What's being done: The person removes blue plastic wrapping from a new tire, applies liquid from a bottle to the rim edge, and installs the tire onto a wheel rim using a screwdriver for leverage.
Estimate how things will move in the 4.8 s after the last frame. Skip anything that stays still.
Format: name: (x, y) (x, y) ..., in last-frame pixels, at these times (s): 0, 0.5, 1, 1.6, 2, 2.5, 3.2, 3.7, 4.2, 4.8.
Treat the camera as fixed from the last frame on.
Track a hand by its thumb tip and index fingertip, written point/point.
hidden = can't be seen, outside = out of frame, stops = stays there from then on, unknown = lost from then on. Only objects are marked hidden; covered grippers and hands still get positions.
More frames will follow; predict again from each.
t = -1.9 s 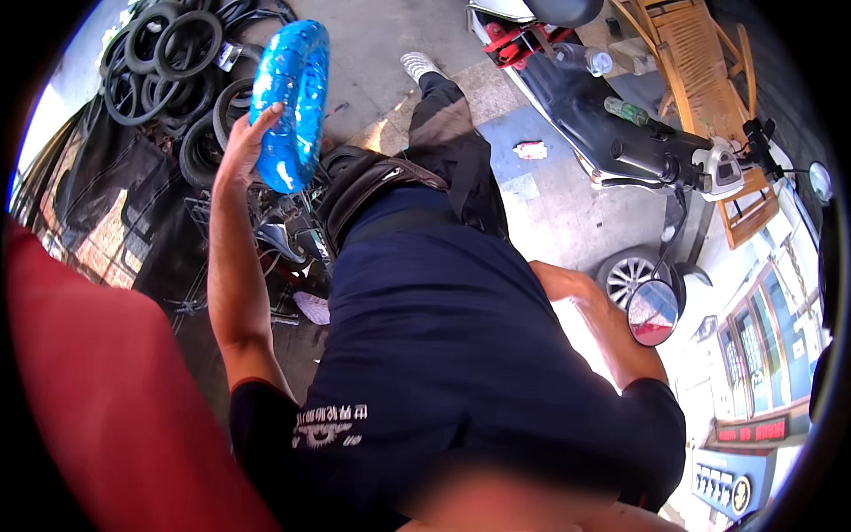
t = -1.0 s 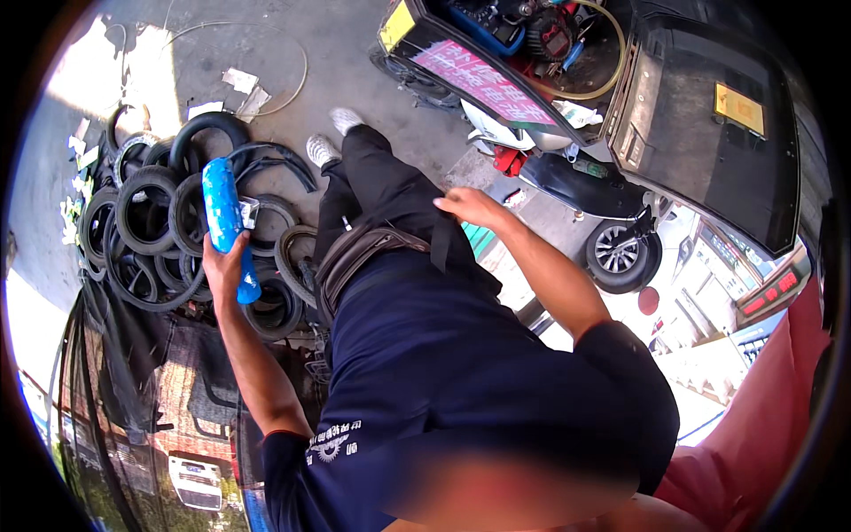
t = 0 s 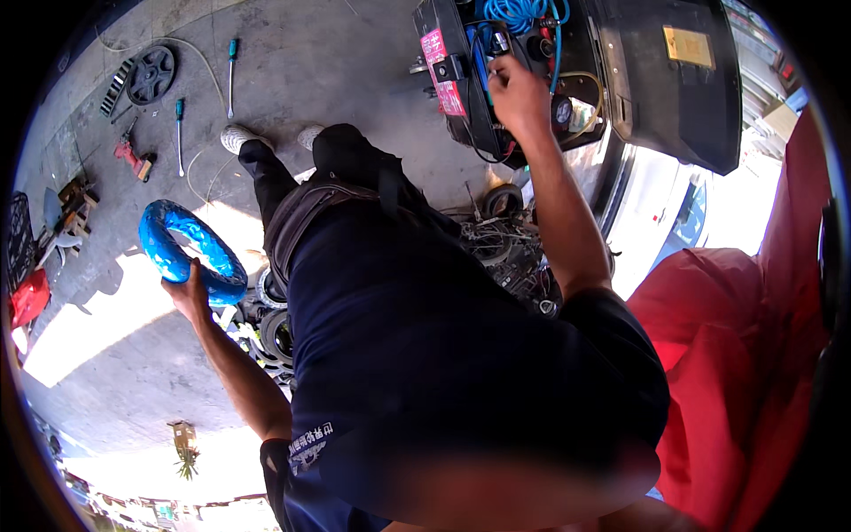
tire wrapped in blue plastic: (193, 253) (134, 217) (125, 213) (157, 147) (163, 162) (191, 167) (196, 162) (197, 168) (189, 168) (187, 167)
teal-handled cutting pliers: hidden hidden (531, 1) (179, 77) (153, 119) (161, 155) (186, 139) (191, 170) (187, 178) (193, 167)
left hand: (196, 261)/(168, 273) (131, 235)/(111, 241) (121, 210)/(111, 230) (140, 167)/(148, 175) (147, 179)/(153, 188) (171, 188)/(178, 199) (179, 185)/(188, 211) (187, 181)/(188, 211) (184, 177)/(183, 207) (185, 173)/(181, 204)
right hand: (487, 83)/(486, 75) (497, 72)/(495, 51) outside (186, 79)/(187, 79) (156, 116)/(155, 119) (162, 150)/(166, 150) (192, 136)/(190, 133) (195, 168)/(191, 164) (190, 177)/(188, 171) (195, 166)/(194, 158)

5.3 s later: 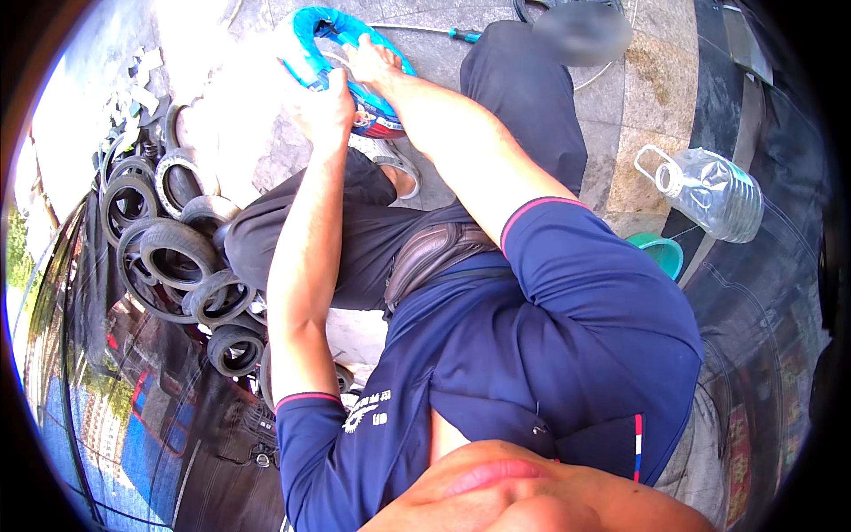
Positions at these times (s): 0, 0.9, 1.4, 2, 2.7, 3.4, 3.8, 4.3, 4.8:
tire wrapped in blue plastic: (346, 70) (354, 71) (353, 74) (359, 91) (357, 73) (357, 78) (357, 78) (361, 78) (363, 75)
teal-handled cutting pliers: (348, 43) (367, 57) hidden hidden (376, 57) hidden hidden hidden hidden
left hand: (340, 69)/(276, 61) (352, 81)/(286, 68) (366, 86)/(295, 69) (335, 67)/(286, 68) (346, 61)/(284, 50) (348, 69)/(287, 59) (355, 69)/(292, 57) (364, 69)/(298, 53) (368, 70)/(302, 55)
right hand: (343, 49)/(364, 44) (366, 63)/(387, 59) (354, 57)/(377, 56) (376, 80)/(399, 76) (373, 63)/(394, 60) (378, 67)/(397, 72) (363, 60)/(382, 60) (361, 54)/(383, 56) (364, 65)/(385, 67)

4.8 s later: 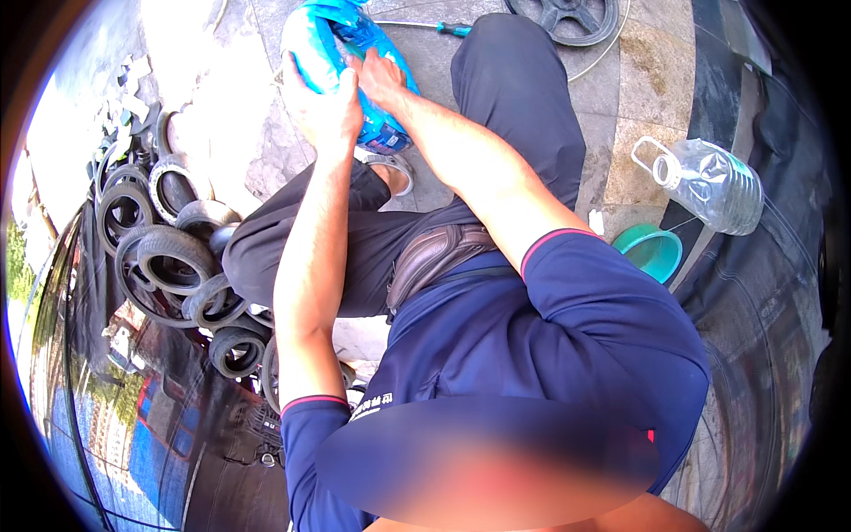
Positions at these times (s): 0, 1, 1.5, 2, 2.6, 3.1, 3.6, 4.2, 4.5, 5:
tire wrapped in blue plastic: (348, 73) (356, 76) (363, 78) (356, 90) (354, 91) (361, 99) (362, 99) (341, 66) (346, 64) (352, 69)
teal-handled cutting pliers: hidden (373, 57) (371, 60) (370, 64) (351, 71) (385, 73) (397, 84) (374, 47) stops
left hand: (353, 68)/(285, 57) (364, 77)/(294, 59) (380, 84)/(309, 63) (346, 70)/(287, 67) (338, 61)/(283, 57) (362, 83)/(300, 76) (330, 59)/(289, 56) (306, 48)/(265, 63) (317, 38)/(266, 45) (326, 60)/(267, 57)
right hand: (351, 61)/(373, 62) (374, 66)/(395, 69) (377, 60)/(389, 69) (374, 74)/(390, 79) (361, 74)/(351, 83) (396, 94)/(398, 82) (408, 108)/(411, 96) (377, 63)/(389, 55) (360, 35)/(376, 35) (376, 58)/(394, 56)

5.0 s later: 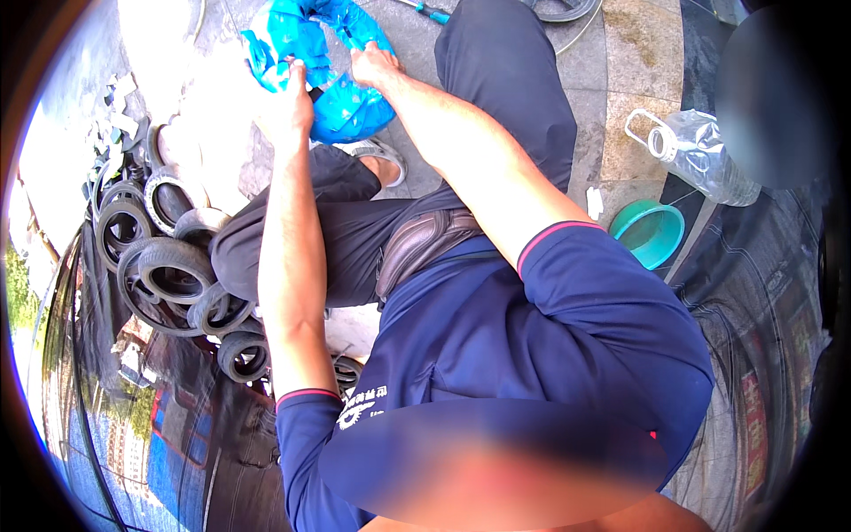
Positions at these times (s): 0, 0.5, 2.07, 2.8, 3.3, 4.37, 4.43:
tire wrapped in blue plastic: (330, 66) (333, 69) (341, 72) (343, 81) (344, 79) (342, 84) (346, 77)
teal-handled cutting pliers: (348, 40) hidden hidden (370, 65) (371, 70) (368, 70) (373, 63)
left hand: (303, 61)/(245, 64) (322, 75)/(262, 73) (345, 90)/(276, 85) (349, 98)/(279, 97) stops
right hand: (356, 53)/(375, 50) (343, 41)/(361, 39) (370, 82)/(383, 80) (372, 71)/(388, 75) (372, 81)/(384, 82) (375, 80)/(384, 86) (378, 77)/(387, 82)

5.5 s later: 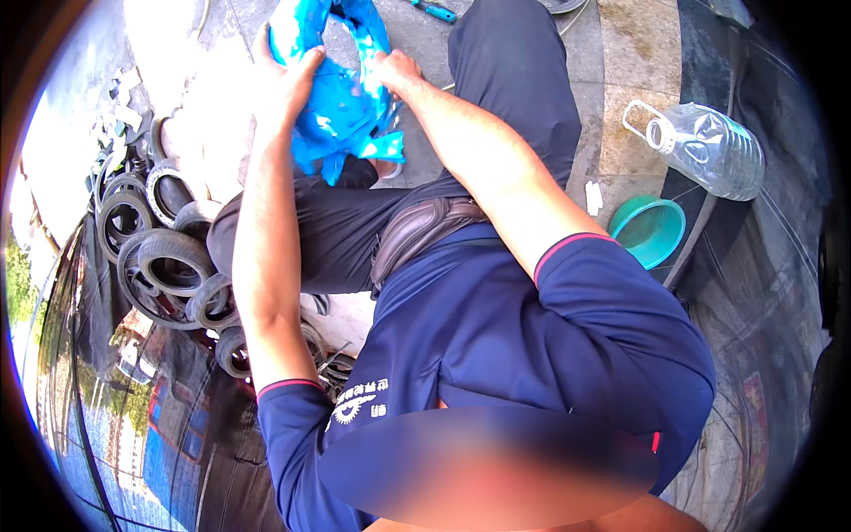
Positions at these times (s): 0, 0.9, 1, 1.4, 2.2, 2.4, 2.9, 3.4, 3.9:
left hand: (323, 49)/(262, 28) (322, 39)/(273, 29) (320, 44)/(272, 34) (319, 63)/(278, 65) (318, 48)/(269, 21) (317, 51)/(267, 28) (329, 53)/(282, 24) (338, 55)/(290, 25) (343, 53)/(293, 24)
right hand: (380, 51)/(391, 60) (365, 53)/(377, 60) (367, 75)/(379, 84) (375, 73)/(390, 77) (352, 30)/(369, 31) (361, 45)/(382, 47) (377, 67)/(394, 71) (377, 65)/(390, 74) (376, 59)/(385, 70)

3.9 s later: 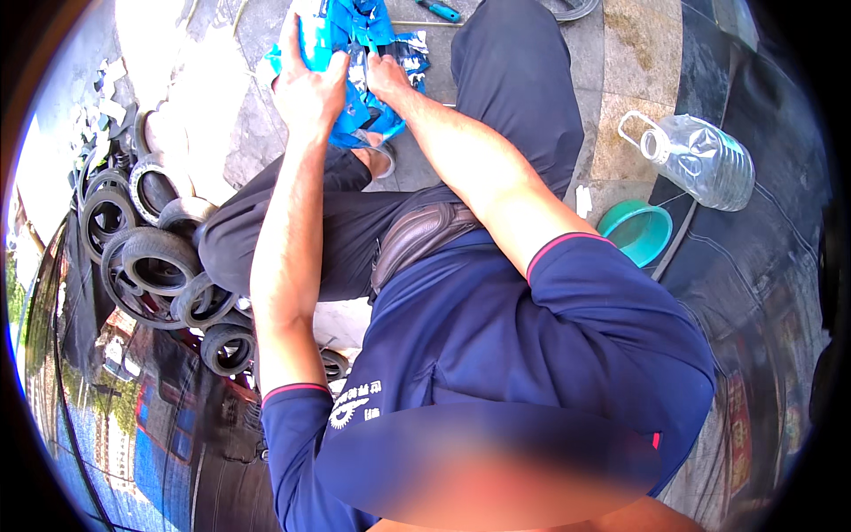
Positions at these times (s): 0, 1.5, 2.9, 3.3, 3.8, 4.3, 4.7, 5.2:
tire wrapped in blue plastic: (346, 69) (352, 64) (355, 65) (349, 54) (343, 59) (346, 73) (281, 88) (314, 111)
teal-handled cutting pliers: (371, 51) (377, 56) (371, 66) (406, 27) outside outside stops
left hand: (344, 51)/(292, 18) (352, 56)/(300, 19) (356, 61)/(311, 20) (323, 37)/(269, 17) (266, 46)/(264, 54) (244, 52)/(251, 65) (226, 88)/(218, 110) (356, 56)/(339, 57)
right hand: (371, 55)/(380, 66) (375, 61)/(385, 70) (372, 70)/(381, 79) (398, 34)/(405, 45) outside (317, 61)/(302, 60) (282, 140)/(253, 105) (307, 130)/(299, 107)

